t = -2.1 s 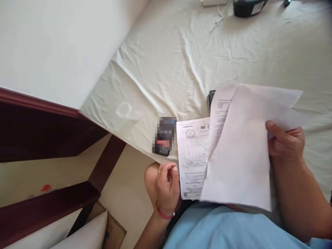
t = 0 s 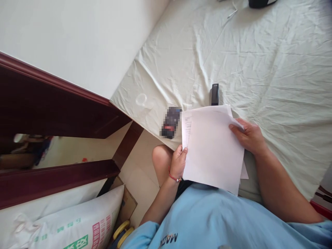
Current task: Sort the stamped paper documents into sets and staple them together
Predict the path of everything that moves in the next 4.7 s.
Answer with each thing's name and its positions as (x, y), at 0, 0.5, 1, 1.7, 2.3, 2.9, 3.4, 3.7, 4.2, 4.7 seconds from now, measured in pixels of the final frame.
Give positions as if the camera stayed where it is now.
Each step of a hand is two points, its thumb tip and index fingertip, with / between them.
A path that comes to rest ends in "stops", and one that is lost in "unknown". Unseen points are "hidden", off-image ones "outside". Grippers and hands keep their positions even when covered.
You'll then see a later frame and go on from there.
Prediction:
stack of printed, stamped documents: (187, 138) (183, 161) (200, 160) (183, 142) (183, 138) (188, 148) (194, 153) (194, 153) (200, 152) (203, 151)
loose white sheets with blank backs: (214, 147) (244, 145) (252, 147) (213, 155) (216, 156) (224, 154) (235, 156) (235, 156) (243, 158) (250, 162)
left hand: (189, 147)/(190, 147) (167, 160)/(168, 152) (180, 157)/(179, 155) (192, 157)/(189, 154) (191, 156)/(184, 147) (194, 156)/(192, 153) (195, 155)/(193, 153) (196, 156)/(193, 152) (195, 156)/(186, 147) (193, 154)/(181, 146)
right hand: (231, 125)/(228, 126) (263, 112)/(261, 113) (248, 116)/(245, 122) (227, 128)/(233, 134) (234, 128)/(235, 126) (246, 122)/(247, 122) (248, 122)/(253, 121) (249, 122)/(254, 121) (254, 121)/(255, 118) (261, 122)/(261, 117)

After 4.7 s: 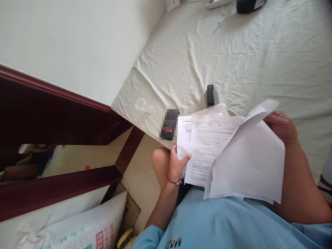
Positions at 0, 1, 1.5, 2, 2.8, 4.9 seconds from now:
stack of printed, stamped documents: (202, 151) (185, 137) (186, 140) (190, 145) (187, 132) (193, 154)
loose white sheets with blank backs: (248, 158) (218, 147) (220, 147) (230, 143) (223, 142) (238, 153)
left hand: (192, 154)/(180, 147) (195, 153)/(183, 145) (187, 148)/(187, 147) (187, 145)/(188, 147) (188, 146)/(191, 146) (191, 145)/(192, 145)
right hand: (255, 117)/(255, 113) (238, 120)/(241, 113) (241, 120)/(239, 117) (252, 115)/(258, 112) (243, 117)/(251, 116) (248, 116)/(251, 113)

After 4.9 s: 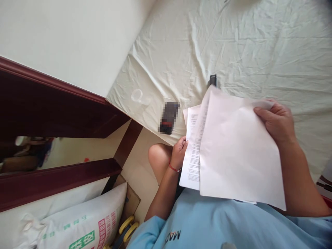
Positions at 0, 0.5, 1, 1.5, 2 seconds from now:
stack of printed, stamped documents: (193, 149) (192, 147) (191, 148) (193, 147) (196, 142)
loose white sheets with blank backs: (240, 149) (229, 150) (225, 145) (228, 141) (234, 137)
left hand: (191, 140)/(192, 140) (189, 139)/(192, 141) (190, 139)/(190, 145) stops
right hand: (254, 111)/(257, 107) (243, 115)/(240, 111) (241, 114)/(239, 106) (251, 107)/(252, 108) (259, 106)/(260, 100)

